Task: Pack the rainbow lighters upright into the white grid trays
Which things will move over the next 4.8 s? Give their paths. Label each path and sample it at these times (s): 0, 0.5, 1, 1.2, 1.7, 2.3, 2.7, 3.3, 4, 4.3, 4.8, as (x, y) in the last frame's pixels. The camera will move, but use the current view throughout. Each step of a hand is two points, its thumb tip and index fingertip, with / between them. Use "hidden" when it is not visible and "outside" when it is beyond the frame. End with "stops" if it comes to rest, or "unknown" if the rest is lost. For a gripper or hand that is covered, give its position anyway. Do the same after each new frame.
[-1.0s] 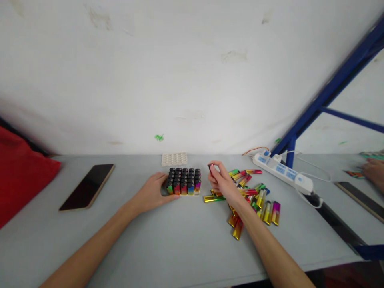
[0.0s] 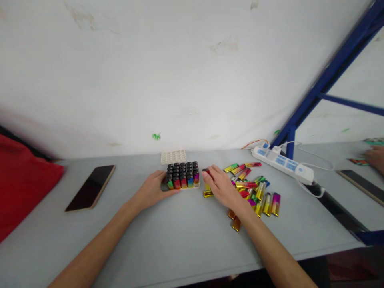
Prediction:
white grid tray: (182, 185) (182, 185) (182, 185) (182, 185) (181, 184) (193, 165) stops
white grid tray: (173, 157) (173, 157) (173, 157) (173, 157) (176, 157) (190, 193) (191, 203) (194, 199) (198, 187) (197, 185) (194, 185)
red-gold lighter: (207, 173) (200, 181) (198, 180) (205, 160) stops
purple-gold lighter: hidden hidden hidden hidden hidden hidden hidden hidden (220, 179) (212, 162) (209, 176)
left hand: (179, 189)/(173, 180) (180, 190)/(174, 179) (181, 191)/(174, 180) (181, 191)/(174, 179) (180, 191)/(172, 181) (188, 170)/(178, 167) (190, 168)/(180, 165) (178, 213)/(179, 189) (190, 201)/(188, 182) (191, 198)/(189, 181) (189, 199)/(186, 179)
right hand: (200, 172)/(208, 182) (193, 182)/(198, 186) (195, 186)/(202, 188) (196, 172)/(203, 180) (181, 162)/(184, 160) (199, 206)/(199, 200) (199, 215)/(198, 209) (223, 179)/(223, 177) (216, 170)/(215, 173) (204, 155)/(209, 167) (199, 172)/(208, 183)

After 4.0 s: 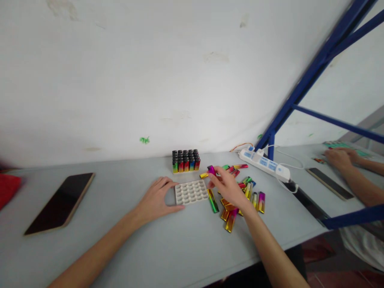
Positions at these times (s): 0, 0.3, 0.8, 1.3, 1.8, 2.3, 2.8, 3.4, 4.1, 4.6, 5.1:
purple-gold lighter: (212, 183) (205, 166) (201, 181) (188, 185) (178, 185) (175, 181) stops
purple-gold lighter: (208, 173) (208, 173) (208, 173) (208, 173) (208, 173) (207, 173) (206, 169) (200, 180) (187, 185) (181, 185) (176, 185)
left hand: (182, 208)/(179, 187) (183, 204)/(180, 186) (181, 205)/(177, 184) (182, 207)/(178, 187) (182, 208)/(174, 195) (182, 203)/(174, 189) (181, 206)/(176, 186) (180, 205)/(176, 187) stops
right hand: (208, 174)/(207, 177) (196, 160)/(201, 172) (192, 177)/(200, 188) (184, 180)/(189, 189) (174, 186)/(176, 187) (210, 175)/(207, 173) (206, 163)/(206, 169) (189, 175)/(197, 188) (178, 183)/(184, 188) (174, 187)/(178, 188) (180, 188)/(184, 187)

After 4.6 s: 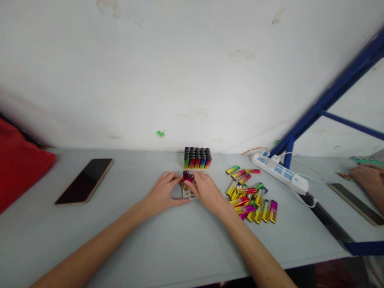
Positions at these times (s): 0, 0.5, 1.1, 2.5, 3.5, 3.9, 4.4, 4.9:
green-gold lighter: hidden hidden (221, 185) (213, 175) (208, 182) (207, 179) (195, 182) (186, 183)
right hand: (184, 181)/(187, 183) (189, 183)/(193, 183) (217, 186)/(215, 182) (204, 167)/(208, 182) (198, 180)/(206, 187) (197, 174)/(201, 184) (188, 182)/(192, 189) (203, 174)/(196, 175)

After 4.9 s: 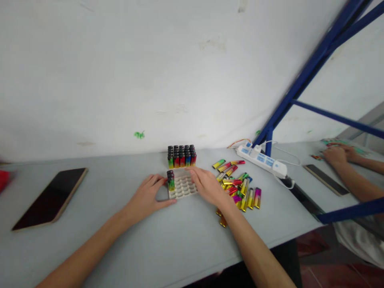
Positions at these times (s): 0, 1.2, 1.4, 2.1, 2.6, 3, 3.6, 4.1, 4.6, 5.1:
green-gold lighter: (219, 164) (198, 162) (200, 162) (192, 173) (181, 182) (173, 188) (170, 190) stops
red-gold lighter: hidden hidden hidden hidden hidden hidden (240, 181) (231, 165) (184, 175) (189, 178)
right hand: (188, 172)/(182, 174) (194, 158)/(191, 157) (193, 158)/(191, 166) (190, 159)/(186, 179) (172, 183)/(175, 184) (170, 190)/(175, 189) (240, 180)/(238, 177) (231, 159)/(231, 160) (181, 167)/(191, 179) (185, 172)/(190, 182)

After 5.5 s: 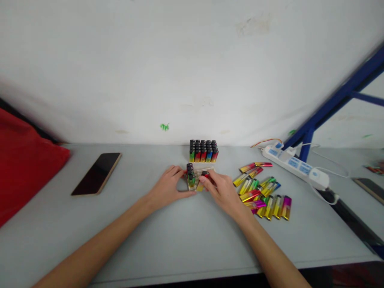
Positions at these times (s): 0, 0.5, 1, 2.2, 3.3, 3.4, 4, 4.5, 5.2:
white grid tray: (199, 181) (202, 176) (204, 189) stops
red-gold lighter: (205, 179) (195, 186) (190, 191) stops
red-gold lighter: (263, 164) (263, 164) (263, 164) (220, 162) (209, 173) (208, 176) (197, 173) stops
red-gold lighter: (255, 172) (255, 172) (255, 172) (255, 172) (255, 172) (255, 172) (255, 172) (254, 172) (226, 160)
left hand: (195, 193)/(188, 180) (194, 191)/(188, 180) (194, 189)/(186, 178) (194, 192)/(188, 179) (192, 201)/(189, 185) (192, 201)/(189, 186) (190, 199)/(189, 184) (190, 197)/(189, 182) (191, 196)/(188, 181)
right hand: (198, 177)/(204, 187) (191, 191)/(192, 189) (227, 161)/(225, 166) (216, 157)/(216, 160) (203, 171)/(207, 179) (202, 171)/(209, 181) (204, 177)/(203, 175) (254, 175)/(253, 174) (222, 147)/(222, 160)

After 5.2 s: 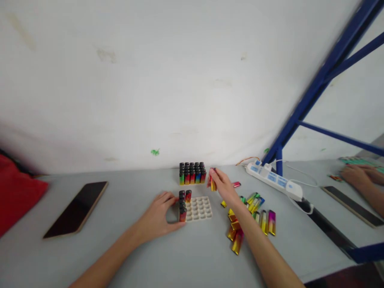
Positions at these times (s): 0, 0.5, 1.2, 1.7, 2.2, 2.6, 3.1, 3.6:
red-gold lighter: (213, 181) (204, 193) (206, 194) (201, 195) (199, 198) (193, 200) (190, 200) (186, 199)
right hand: (208, 169)/(210, 180) (201, 177)/(205, 199) (202, 176)/(204, 195) (200, 179)/(195, 193) (195, 187)/(196, 190) (188, 199)/(186, 198) (184, 201)/(185, 200) (183, 205)/(190, 208)

